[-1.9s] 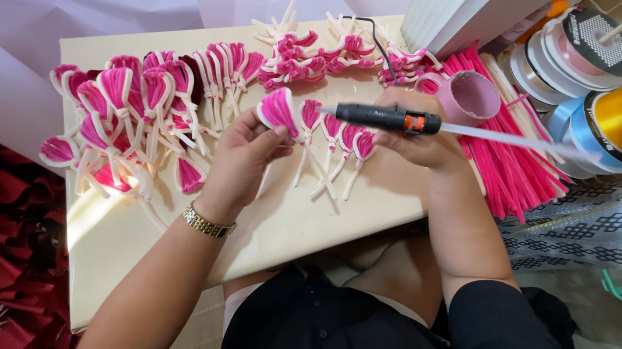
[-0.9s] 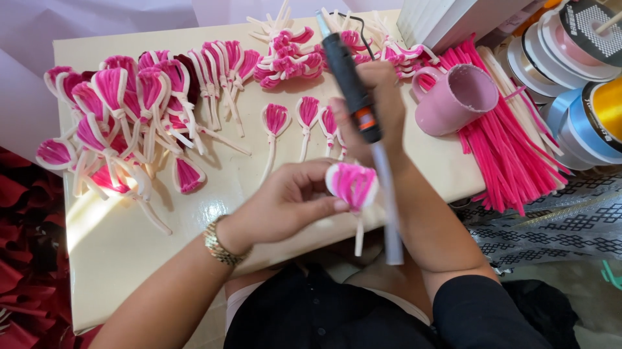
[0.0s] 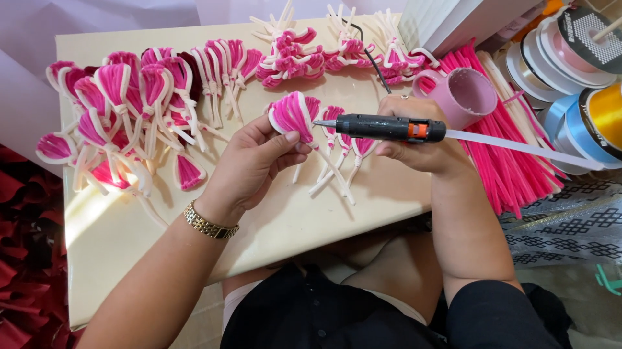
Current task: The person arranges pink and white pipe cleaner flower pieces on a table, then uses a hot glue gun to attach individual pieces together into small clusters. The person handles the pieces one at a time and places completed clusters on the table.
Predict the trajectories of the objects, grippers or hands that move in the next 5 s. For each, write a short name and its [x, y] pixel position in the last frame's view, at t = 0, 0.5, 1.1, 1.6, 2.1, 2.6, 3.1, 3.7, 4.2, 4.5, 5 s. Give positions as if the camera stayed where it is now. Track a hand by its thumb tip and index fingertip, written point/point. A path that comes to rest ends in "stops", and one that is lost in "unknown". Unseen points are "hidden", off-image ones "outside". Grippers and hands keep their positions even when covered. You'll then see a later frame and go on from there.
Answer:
black hot glue gun: [386, 127] [385, 130] [388, 137] [390, 138] [392, 131] [393, 141] [443, 131] [483, 91] [490, 95] stops
right hand: [372, 149]/[387, 139] [370, 152]/[390, 142] [374, 158]/[391, 148] [375, 161]/[394, 150] [376, 153]/[393, 143] [376, 163]/[397, 151] [430, 165]/[421, 142] [523, 87]/[494, 78] [468, 174]/[467, 165] [352, 151]/[378, 140] [440, 50]/[457, 5]

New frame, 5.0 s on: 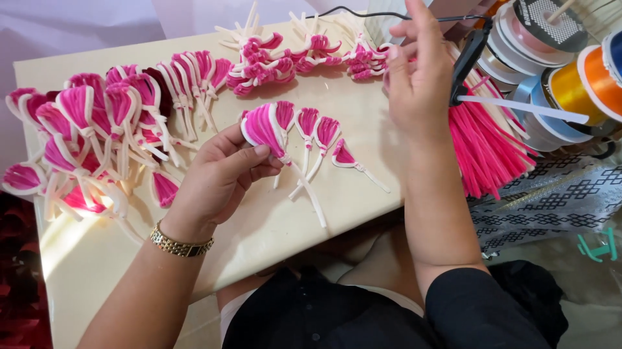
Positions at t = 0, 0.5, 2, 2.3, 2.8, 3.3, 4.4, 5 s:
pink and white pipe cleaner petal: [262, 129] [260, 126] [293, 148] [301, 150] [298, 147] [297, 147] [298, 149] [298, 155]
pink and white pipe cleaner petal: hidden hidden [365, 141] [358, 146] [341, 144] [341, 144] [338, 146] [338, 152]
pink and white pipe cleaner petal: [343, 154] [308, 152] hidden hidden hidden hidden hidden hidden
left hand: [266, 149]/[274, 133] [263, 148]/[271, 127] [301, 167]/[299, 154] [309, 167]/[302, 157] [304, 163]/[296, 159] [302, 162]/[297, 156] [302, 166]/[297, 159] [312, 170]/[300, 160]
right hand: [398, 45]/[407, 0] [320, 145]/[308, 119] [359, 153]/[360, 141] [351, 155]/[354, 149] [335, 157]/[340, 155] [335, 157]/[339, 156] [331, 159]/[338, 164] [329, 163]/[338, 161]

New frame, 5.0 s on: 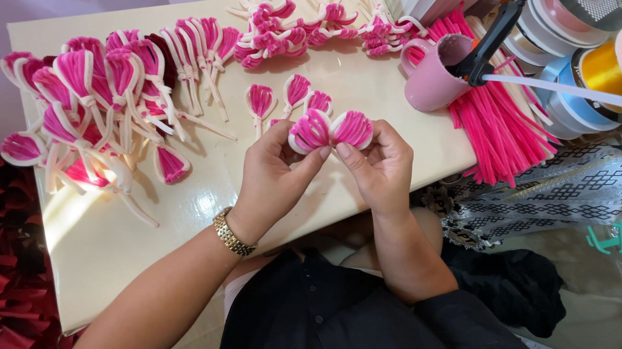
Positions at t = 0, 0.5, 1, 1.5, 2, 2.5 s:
pink and white pipe cleaner petal: [310, 133] [311, 137] [312, 150] [333, 191] [339, 211] [337, 212]
pink and white pipe cleaner petal: [352, 131] [360, 131] [375, 154] [381, 188] [383, 212] [380, 213]
left hand: [324, 149]/[311, 138] [325, 150]/[318, 141] [329, 155]/[328, 146] [333, 183]/[343, 187] [333, 214]/[347, 202] [333, 213]/[340, 201]
right hand: [342, 142]/[351, 140] [353, 141]/[360, 145] [359, 163]/[368, 158] [369, 202]/[371, 177] [356, 216]/[370, 198] [366, 209]/[369, 194]

